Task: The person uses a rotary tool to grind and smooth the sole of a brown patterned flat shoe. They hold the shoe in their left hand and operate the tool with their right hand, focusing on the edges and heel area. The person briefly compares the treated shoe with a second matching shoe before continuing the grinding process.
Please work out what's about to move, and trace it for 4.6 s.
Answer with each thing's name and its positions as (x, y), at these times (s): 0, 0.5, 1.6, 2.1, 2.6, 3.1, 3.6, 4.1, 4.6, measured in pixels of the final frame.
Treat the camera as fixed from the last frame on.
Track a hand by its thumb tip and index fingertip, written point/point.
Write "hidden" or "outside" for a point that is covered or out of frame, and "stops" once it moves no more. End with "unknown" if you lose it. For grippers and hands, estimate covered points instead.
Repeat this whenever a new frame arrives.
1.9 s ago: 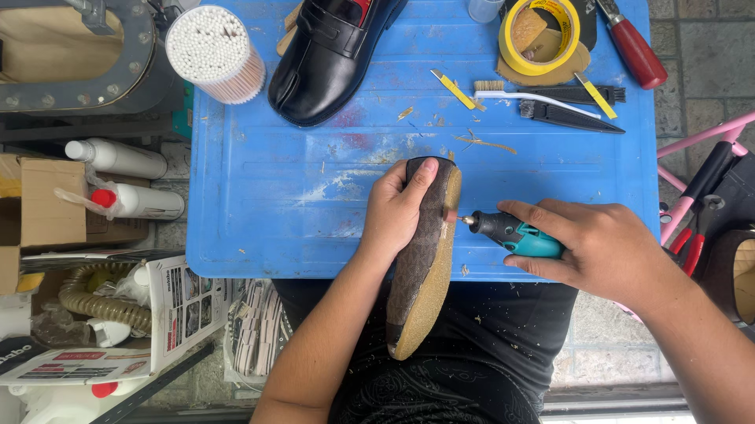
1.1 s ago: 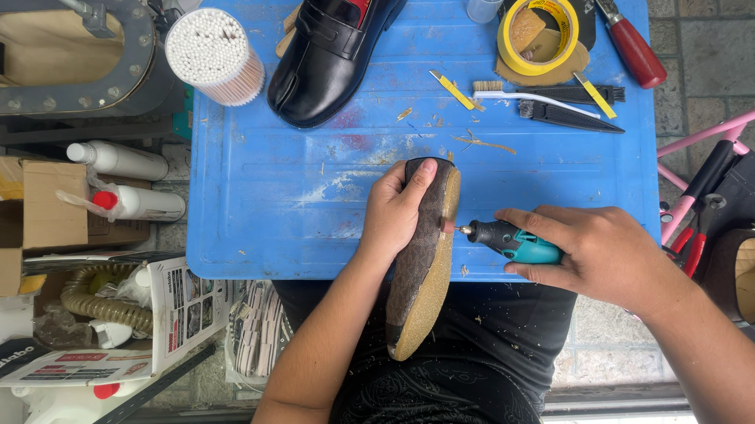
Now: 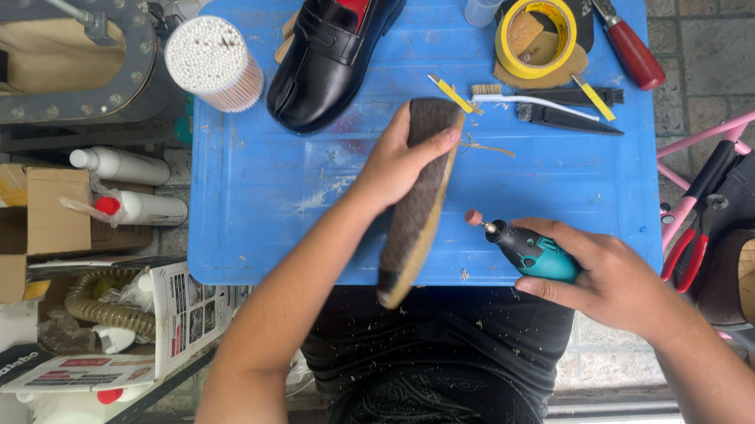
brown patterned flat shoe: (420, 203) (392, 161) (393, 164) (393, 165) (392, 165) (392, 165) (393, 164) (392, 164) (406, 165)
teal and black rotary tool: (545, 259) (517, 210) (498, 210) (500, 214) (498, 223) (501, 214) (504, 210) (502, 210) (584, 184)
left hand: (454, 135)/(445, 111) (408, 108)/(418, 78) (421, 111)/(434, 98) (421, 111)/(433, 98) (418, 112)/(431, 99) (421, 110)/(431, 100) (420, 112)/(432, 99) (422, 109)/(434, 97) (415, 104)/(424, 91)
right hand: (522, 291)/(518, 227) (523, 200)/(473, 178) (492, 210)/(457, 179) (490, 216)/(458, 183) (484, 229)/(452, 193) (487, 217)/(457, 183) (491, 214)/(461, 177) (488, 213)/(460, 177) (557, 220)/(538, 142)

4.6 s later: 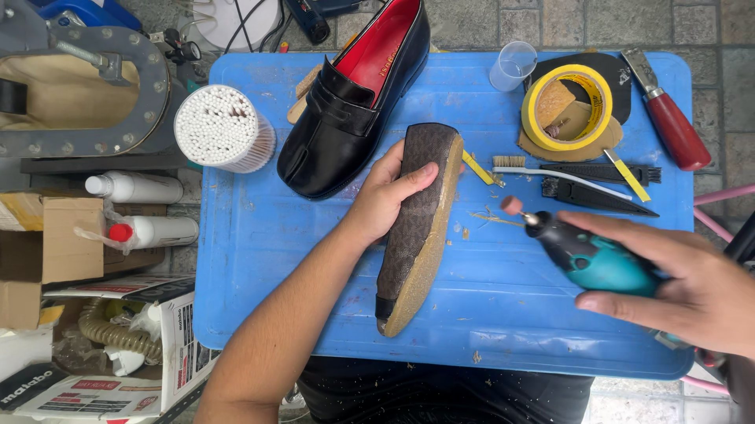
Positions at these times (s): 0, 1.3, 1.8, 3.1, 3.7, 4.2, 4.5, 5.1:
teal and black rotary tool: (613, 271) (551, 236) (547, 251) (546, 265) (543, 270) (543, 278) (542, 277) (541, 284)
left hand: (433, 167)/(444, 148) (444, 162)/(452, 157) (443, 161)/(449, 158) stops
right hand: (580, 305)/(565, 215) (528, 261)/(507, 200) (526, 283)/(501, 212) (526, 295)/(500, 220) (523, 299)/(500, 227) (525, 308)/(498, 238) (522, 307)/(498, 234) (517, 315)/(494, 242)

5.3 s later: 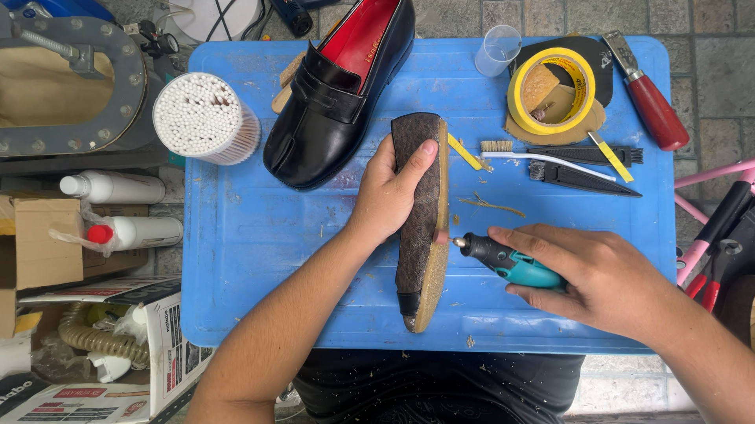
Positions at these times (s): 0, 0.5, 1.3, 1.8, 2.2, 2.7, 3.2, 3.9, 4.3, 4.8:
teal and black rotary tool: (532, 269) (533, 269) (535, 272) (533, 286) (535, 278) (533, 289) (538, 268) (538, 293) (533, 302) (534, 304)
right hand: (514, 300)/(486, 230) (513, 298)/(494, 232) (514, 302)/(494, 234) (515, 316)/(483, 245) (519, 307)/(487, 236) (515, 319)/(484, 249) (515, 298)/(493, 227) (524, 322)/(492, 255) (524, 329)/(487, 267) (524, 328)/(490, 268)

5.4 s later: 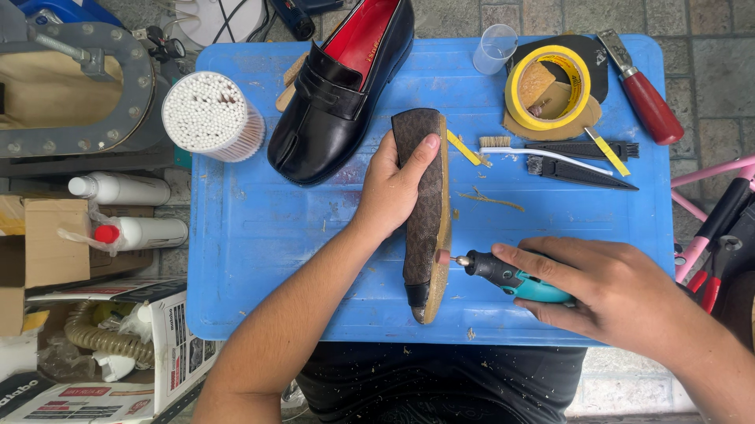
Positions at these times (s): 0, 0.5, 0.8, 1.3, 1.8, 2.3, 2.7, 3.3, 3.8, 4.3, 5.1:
teal and black rotary tool: (538, 284) (541, 276) (538, 288) (539, 285) (536, 293) (536, 301) (544, 279) (539, 291) (535, 295) (536, 303) (535, 305)
right hand: (526, 313)/(495, 250) (527, 303)/(498, 240) (526, 317)/(493, 253) (526, 315)/(494, 252) (527, 320)/(493, 258) (530, 329)/(492, 269) (525, 308)/(502, 243) (528, 318)/(496, 256) (530, 322)/(495, 262) (533, 333)/(492, 271) (532, 333)/(491, 273)

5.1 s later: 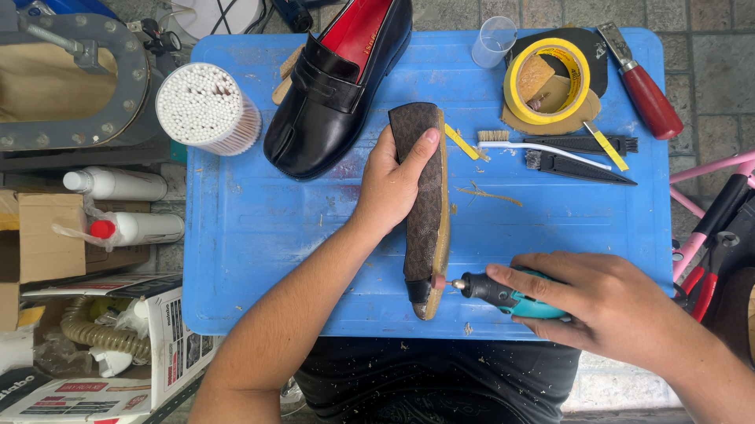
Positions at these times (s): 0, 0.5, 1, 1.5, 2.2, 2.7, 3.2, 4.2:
brown patterned flat shoe: (426, 211) (426, 211) (430, 206) (418, 212) (428, 182) (410, 170) (422, 169) (453, 226)
teal and black rotary tool: (534, 302) (531, 311) (560, 309) (577, 305) (616, 240) (569, 234) (563, 240) (576, 321)
left hand: (431, 135)/(430, 129) (431, 135)/(429, 129) (461, 177)/(427, 110) (437, 251)/(418, 193) (401, 236)/(406, 215) (409, 173)/(406, 173) (425, 216)/(424, 209) (443, 240)/(474, 244)
right hand: (531, 329)/(491, 270) (532, 340)/(488, 283) (556, 336)/(517, 281) (561, 335)/(541, 271) (641, 244)/(583, 189) (593, 231)/(535, 180) (581, 236)/(526, 187) (538, 355)/(535, 274)

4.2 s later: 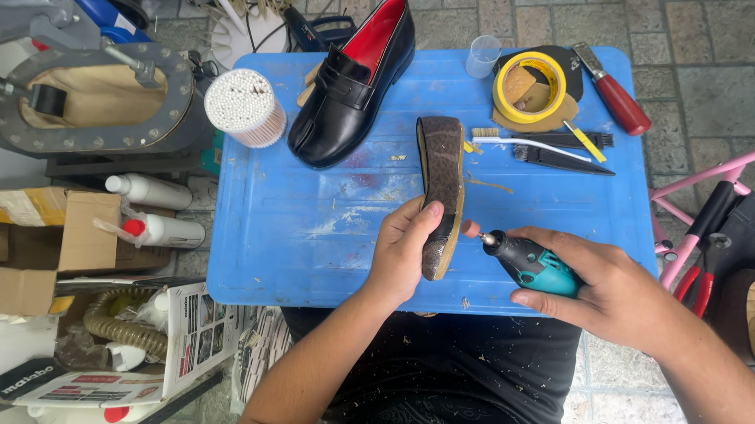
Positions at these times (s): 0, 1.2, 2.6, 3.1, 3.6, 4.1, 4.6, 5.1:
teal and black rotary tool: (547, 271) (538, 278) (536, 290) (546, 274) (540, 272) (534, 289) stops
right hand: (517, 303)/(512, 235) (507, 309)/(500, 242) (506, 323)/(499, 252) (519, 305)/(515, 239) (507, 302)/(505, 236) (504, 321)/(498, 250) (502, 322)/(499, 254) (508, 322)/(504, 255)

